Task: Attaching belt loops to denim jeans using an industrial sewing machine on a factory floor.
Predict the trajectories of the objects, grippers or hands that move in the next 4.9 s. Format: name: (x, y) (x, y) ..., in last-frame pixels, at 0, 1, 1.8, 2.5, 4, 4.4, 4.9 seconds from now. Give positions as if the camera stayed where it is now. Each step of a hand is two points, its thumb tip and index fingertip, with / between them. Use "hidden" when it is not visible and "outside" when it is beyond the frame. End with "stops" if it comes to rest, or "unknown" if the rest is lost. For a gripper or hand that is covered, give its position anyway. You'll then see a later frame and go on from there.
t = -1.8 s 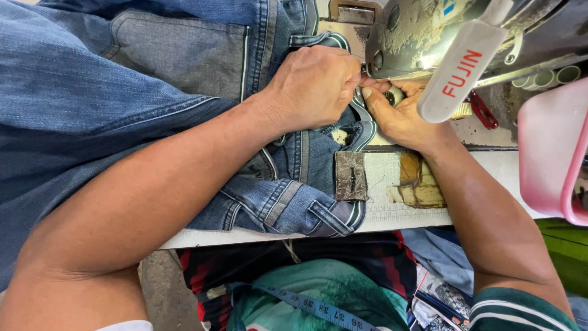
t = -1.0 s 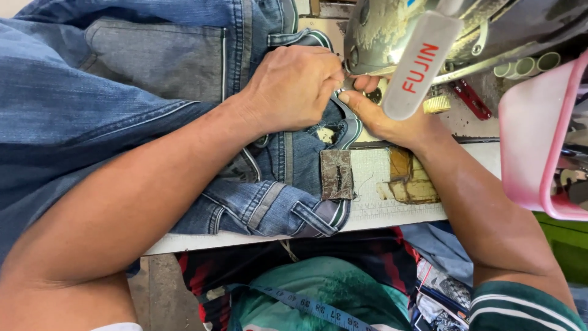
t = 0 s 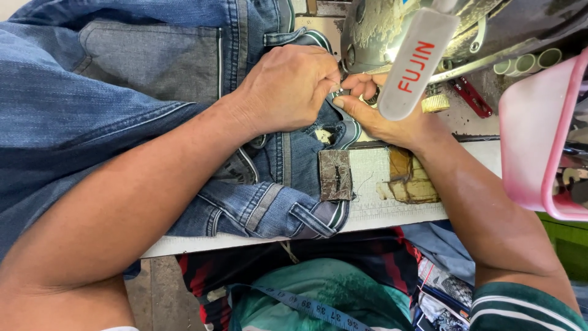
left hand: (326, 79)/(324, 91) (345, 86)/(343, 89) (342, 86)/(344, 92) (339, 86)/(345, 88) (325, 85)/(330, 94) stops
right hand: (338, 100)/(347, 92) (338, 98)/(341, 94) (342, 102)/(341, 88) (335, 105)/(337, 84) (338, 102)/(341, 94) (337, 103)/(338, 99) (338, 102)/(338, 98)

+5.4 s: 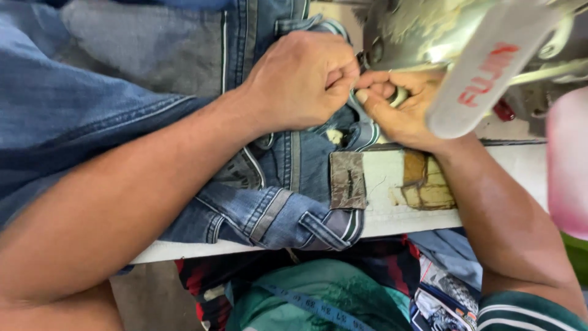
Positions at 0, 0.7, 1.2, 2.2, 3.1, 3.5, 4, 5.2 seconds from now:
blue denim jeans: (175, 109) (168, 105) (128, 109) (136, 112) (140, 113) (142, 112) (146, 111) (173, 106)
left hand: (333, 78)/(340, 91) (338, 73)/(339, 88) (358, 82)/(352, 83) (361, 76)/(349, 105) (343, 88)/(361, 72) (336, 87)/(360, 84) (341, 94)/(348, 100) (328, 72)/(328, 89)
right hand: (360, 95)/(355, 82) (359, 94)/(357, 85) (355, 98)/(365, 78) (360, 101)/(358, 107) (342, 115)/(346, 104) (351, 101)/(358, 108) (355, 102)/(361, 105) (360, 91)/(373, 94)

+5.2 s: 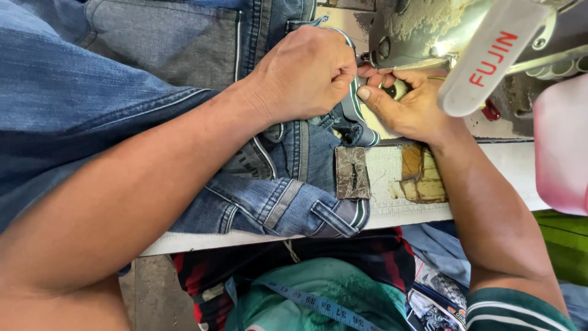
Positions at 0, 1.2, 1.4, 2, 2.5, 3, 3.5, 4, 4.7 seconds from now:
blue denim jeans: (182, 103) (206, 109) (206, 106) (203, 106) (203, 106) (203, 106) (200, 105) (198, 99) (191, 101)
left hand: (333, 73)/(333, 88) (345, 77)/(329, 88) (351, 76)/(332, 91) (348, 73)/(339, 88) (353, 71)/(346, 87) (344, 74)/(340, 91) (349, 76)/(346, 91) (357, 73)/(335, 84) (345, 69)/(345, 80)
right hand: (361, 92)/(373, 95) (360, 92)/(373, 87) (358, 92)/(369, 81) (363, 91)/(369, 74) (363, 90)/(371, 74) (361, 89)/(365, 74) (373, 88)/(372, 86) (388, 82)/(387, 79) (378, 80)/(394, 90)

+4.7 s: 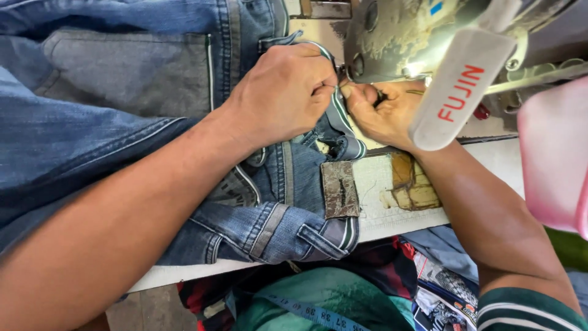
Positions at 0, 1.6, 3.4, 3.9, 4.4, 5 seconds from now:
left hand: (322, 83)/(324, 94) (316, 92)/(317, 103) (317, 115)/(309, 128) (318, 89)/(313, 104) (321, 88)/(318, 105) (330, 90)/(333, 104)
right hand: (361, 88)/(377, 97) (350, 107)/(368, 119) (354, 119)/(375, 120) (345, 108)/(363, 113) (345, 106)/(372, 113) (341, 104)/(353, 110)

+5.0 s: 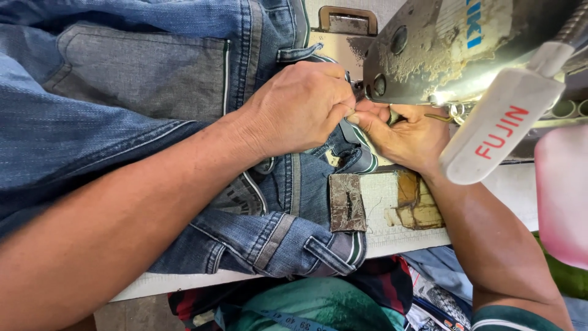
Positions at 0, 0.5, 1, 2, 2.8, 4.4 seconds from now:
left hand: (348, 100)/(348, 114) (340, 100)/(326, 119) (336, 99)/(331, 114) (333, 102)/(334, 116) (336, 103)/(334, 114) (337, 97)/(336, 112)
right hand: (355, 115)/(365, 121) (356, 111)/(382, 129) (361, 112)/(379, 129) (362, 114)/(384, 131) (362, 108)/(386, 131) (369, 99)/(384, 105)

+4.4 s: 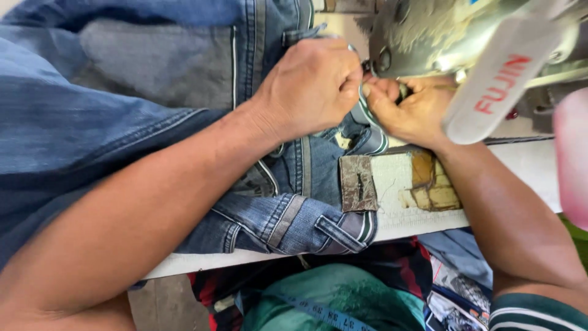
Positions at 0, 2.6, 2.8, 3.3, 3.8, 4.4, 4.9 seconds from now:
blue denim jeans: (184, 116) (185, 113) (186, 116) (188, 117) (184, 116) (174, 113) (158, 122)
left hand: (345, 77)/(344, 92) (346, 82)/(345, 93) (345, 84)/(345, 94) (350, 91)/(344, 98) (345, 86)/(342, 97) (340, 87)/(346, 95) (347, 82)/(345, 92)
right hand: (381, 80)/(396, 85) (365, 100)/(376, 103) (362, 96)/(381, 101) (361, 90)/(385, 98) (358, 93)/(384, 101) (355, 97)/(367, 92) (356, 92)/(362, 89)

